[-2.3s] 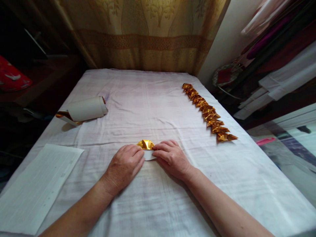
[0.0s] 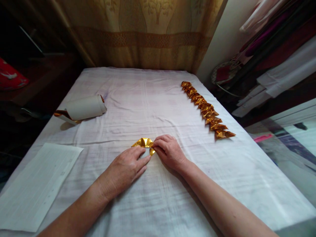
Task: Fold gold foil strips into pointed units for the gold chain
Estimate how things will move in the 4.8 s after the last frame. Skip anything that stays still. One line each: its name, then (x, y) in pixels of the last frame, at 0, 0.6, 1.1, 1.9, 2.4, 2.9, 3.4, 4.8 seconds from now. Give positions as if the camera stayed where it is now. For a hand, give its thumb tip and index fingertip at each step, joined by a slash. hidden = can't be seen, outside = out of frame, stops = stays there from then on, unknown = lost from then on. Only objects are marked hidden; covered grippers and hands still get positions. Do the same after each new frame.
left hand: (146, 165)/(151, 160) (138, 155)/(140, 154) (139, 152)/(142, 149) (138, 149)/(138, 149) (138, 146)/(138, 145) (138, 147)/(143, 143) (135, 149)/(141, 144) (139, 149)/(140, 146)
right hand: (153, 147)/(152, 147) (154, 151)/(150, 150) (152, 157)/(150, 150) (155, 148)/(153, 148) (157, 143)/(155, 144) (147, 154)/(142, 141) (152, 153)/(151, 138) (151, 153)/(151, 138)

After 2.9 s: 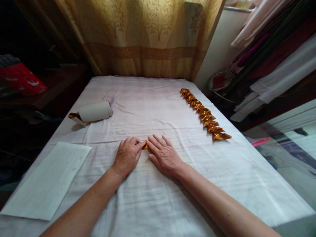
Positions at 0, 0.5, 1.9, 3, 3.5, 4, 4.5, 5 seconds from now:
small folded gold foil piece: (147, 146) (149, 144) (149, 143) (146, 129) (143, 128) stops
left hand: (141, 147)/(146, 144) (139, 149)/(144, 145) (143, 149)/(143, 146) (140, 130)/(141, 130) (136, 130)/(138, 128) (136, 129)/(137, 128) (136, 128)/(136, 130) (134, 129)/(134, 131)
right hand: (150, 154)/(145, 142) (154, 153)/(153, 140) (153, 153)/(154, 139) (153, 127)/(149, 133) (149, 129)/(145, 126) (151, 127)/(147, 124) (151, 126)/(147, 127) (150, 127)/(147, 128)

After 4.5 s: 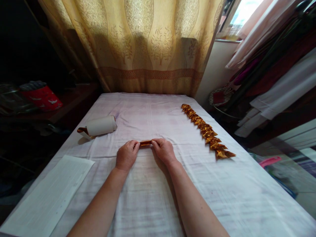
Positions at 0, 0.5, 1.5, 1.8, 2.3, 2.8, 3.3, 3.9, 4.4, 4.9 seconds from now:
small folded gold foil piece: (146, 144) (145, 143) (144, 144) (147, 144) (145, 144) (144, 144) (146, 141) (173, 107) (174, 105) (175, 105)
left hand: (138, 143)/(139, 145) (137, 143)/(137, 146) (136, 143)/(136, 146) (139, 146)/(138, 150) (138, 145)/(138, 149) (138, 144)/(136, 148) (138, 141)/(138, 144) (133, 131)/(135, 137) stops
right hand: (153, 141)/(149, 142) (152, 142)/(149, 142) (152, 142)/(149, 143) (154, 140)/(150, 141) (152, 140)/(149, 140) (151, 141)/(147, 141) (154, 139)/(151, 141) (178, 105)/(177, 106) (180, 103)/(180, 104) (174, 107)/(174, 107)

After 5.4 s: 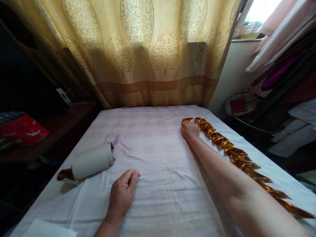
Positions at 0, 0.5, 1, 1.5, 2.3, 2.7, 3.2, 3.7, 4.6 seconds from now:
white-backed gold foil sheet: hidden hidden hidden hidden (97, 161) (113, 181) outside outside (158, 228)
left hand: (137, 171)/(139, 177) (125, 169)/(127, 170) (97, 164)/(91, 150) (89, 163)/(91, 156) (88, 169)/(95, 159) (111, 189)/(118, 178) outside/(158, 219) outside (147, 223)/(147, 219)
right hand: (183, 126)/(183, 125) (153, 156)/(151, 154) (171, 194)/(166, 183) (172, 196)/(165, 185) (173, 197)/(166, 190) (177, 203)/(170, 186) (182, 232)/(165, 217) outside (168, 222)/(166, 210)

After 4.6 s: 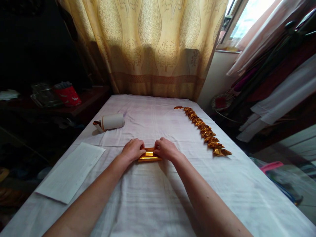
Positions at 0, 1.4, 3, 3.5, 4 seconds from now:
white paper sheet: (72, 171) (72, 171) (79, 162) (77, 161) hidden
left hand: (143, 151)/(143, 150) (144, 148)/(144, 144) (88, 170)/(78, 159) (86, 165)/(76, 164) unknown

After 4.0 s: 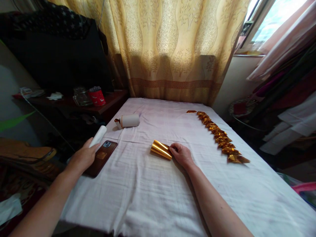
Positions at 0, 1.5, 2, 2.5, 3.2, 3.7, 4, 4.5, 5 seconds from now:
white paper sheet: hidden hidden hidden hidden (102, 142) (105, 158) (103, 153) (96, 159) (95, 155)

